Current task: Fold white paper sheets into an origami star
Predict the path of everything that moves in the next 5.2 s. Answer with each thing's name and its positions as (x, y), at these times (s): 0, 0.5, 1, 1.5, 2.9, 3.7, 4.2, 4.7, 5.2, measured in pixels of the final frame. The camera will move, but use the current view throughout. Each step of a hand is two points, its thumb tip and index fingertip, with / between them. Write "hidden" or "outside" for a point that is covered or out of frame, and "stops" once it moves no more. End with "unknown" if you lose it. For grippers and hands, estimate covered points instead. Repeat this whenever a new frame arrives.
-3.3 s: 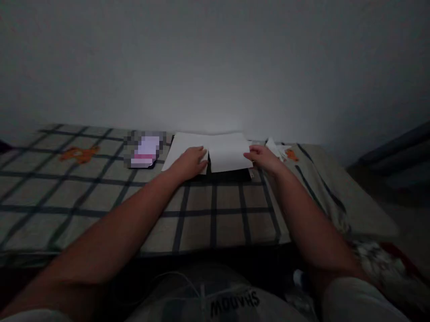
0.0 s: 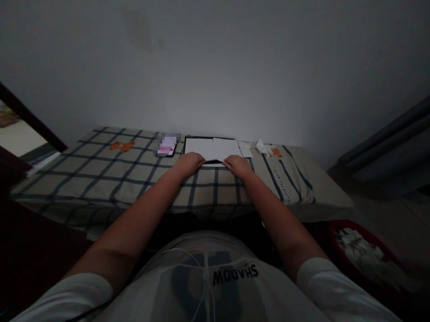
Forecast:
white square paper sheet: (226, 149) (226, 149) (226, 149) (226, 149) (226, 149) (226, 146) (219, 139) (210, 133) (212, 134)
white spare paper sheet: (200, 148) (197, 144) (191, 125) (196, 130) hidden hidden hidden hidden hidden
right hand: (223, 164)/(224, 164) (225, 162)/(221, 159) (226, 158)/(223, 154) (225, 158)/(225, 157) (223, 161)/(225, 163) (227, 159)/(225, 159) (224, 144)/(225, 145) (220, 148)/(221, 149) (219, 146)/(221, 149)

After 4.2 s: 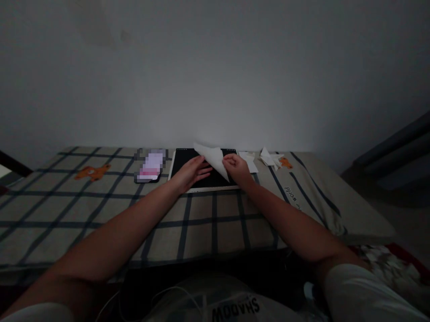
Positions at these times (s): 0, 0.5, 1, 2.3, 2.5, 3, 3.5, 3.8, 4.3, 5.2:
white square paper sheet: (215, 158) (202, 153) (205, 154) (208, 165) stops
left hand: (206, 156)/(208, 156) (205, 163)/(199, 158) (207, 163)/(201, 159) (207, 176)/(212, 171) (209, 177)/(214, 171) (211, 179)/(214, 170) (212, 177)/(213, 171) (211, 175)/(210, 170) (211, 177)/(212, 170) (214, 178)/(215, 170)
right hand: (223, 161)/(224, 160) (218, 166)/(220, 166) (217, 164)/(220, 166) (222, 172)/(217, 168) (222, 172)/(216, 166) (223, 170)/(218, 163) (223, 168)/(218, 164) (221, 170)/(217, 166) (221, 171)/(218, 162) (222, 171)/(218, 162)

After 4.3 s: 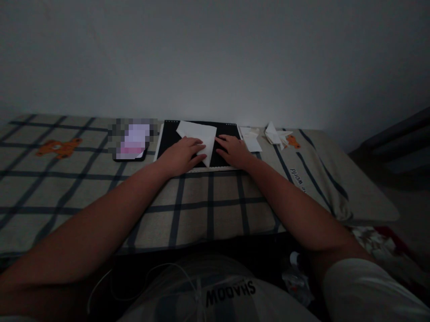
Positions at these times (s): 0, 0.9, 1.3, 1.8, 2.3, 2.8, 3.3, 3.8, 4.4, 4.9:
white square paper sheet: (200, 140) (201, 140) (201, 139) (205, 142) (205, 140) (209, 143) (212, 147) stops
left hand: (206, 156)/(207, 149) (209, 157)/(210, 148) (209, 157)/(211, 149) (206, 159)/(212, 153) (201, 154)/(208, 149) (199, 157)/(210, 154) (199, 155)/(206, 156) (195, 149)/(199, 146) stops
right hand: (217, 150)/(214, 139) (219, 150)/(214, 139) (221, 147)/(213, 137) (223, 148)/(216, 131) (223, 148)/(215, 135) (225, 147)/(216, 141) (222, 152)/(211, 150) (219, 155)/(213, 153) stops

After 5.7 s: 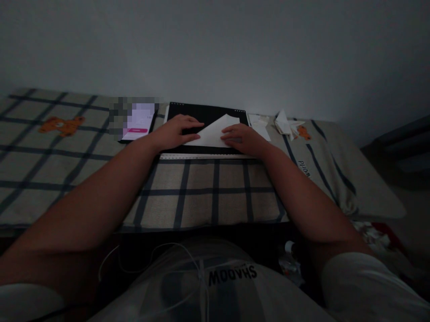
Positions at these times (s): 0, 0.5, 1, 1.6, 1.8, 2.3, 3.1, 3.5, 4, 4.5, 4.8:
left hand: (200, 137)/(206, 127) (199, 138)/(203, 132) (198, 139)/(203, 133) (199, 139)/(203, 133) (199, 139)/(203, 132) (198, 139)/(201, 123) (197, 137)/(199, 124) stops

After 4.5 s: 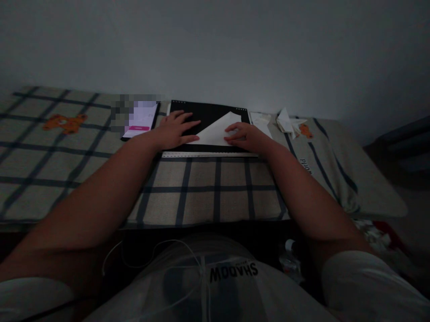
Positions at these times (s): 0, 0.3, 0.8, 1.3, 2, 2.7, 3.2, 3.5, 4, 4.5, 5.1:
left hand: (199, 138)/(198, 122) (196, 139)/(198, 122) (193, 141)/(196, 123) (189, 142)/(196, 124) (204, 136)/(214, 135) (220, 162)/(221, 139) (220, 164)/(222, 140) (219, 164)/(222, 140) (219, 165)/(223, 142) (219, 165)/(224, 140) (202, 123)/(217, 123)

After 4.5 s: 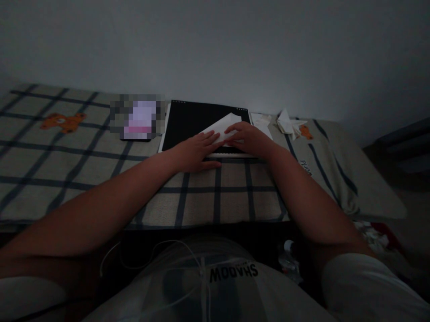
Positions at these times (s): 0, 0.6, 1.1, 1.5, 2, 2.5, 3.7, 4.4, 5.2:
left hand: (220, 166)/(225, 141) (203, 123)/(218, 124) (194, 107)/(215, 123) (204, 131)/(208, 128) (194, 142)/(201, 135) (226, 155)/(222, 146) (229, 170)/(221, 149) stops
right hand: (228, 144)/(223, 144) (228, 144)/(224, 148) (228, 144)/(225, 148) (228, 144)/(225, 147) (228, 144)/(226, 148) (229, 143)/(225, 147) (225, 138)/(219, 135) (226, 132)/(221, 129) (227, 133)/(222, 127)

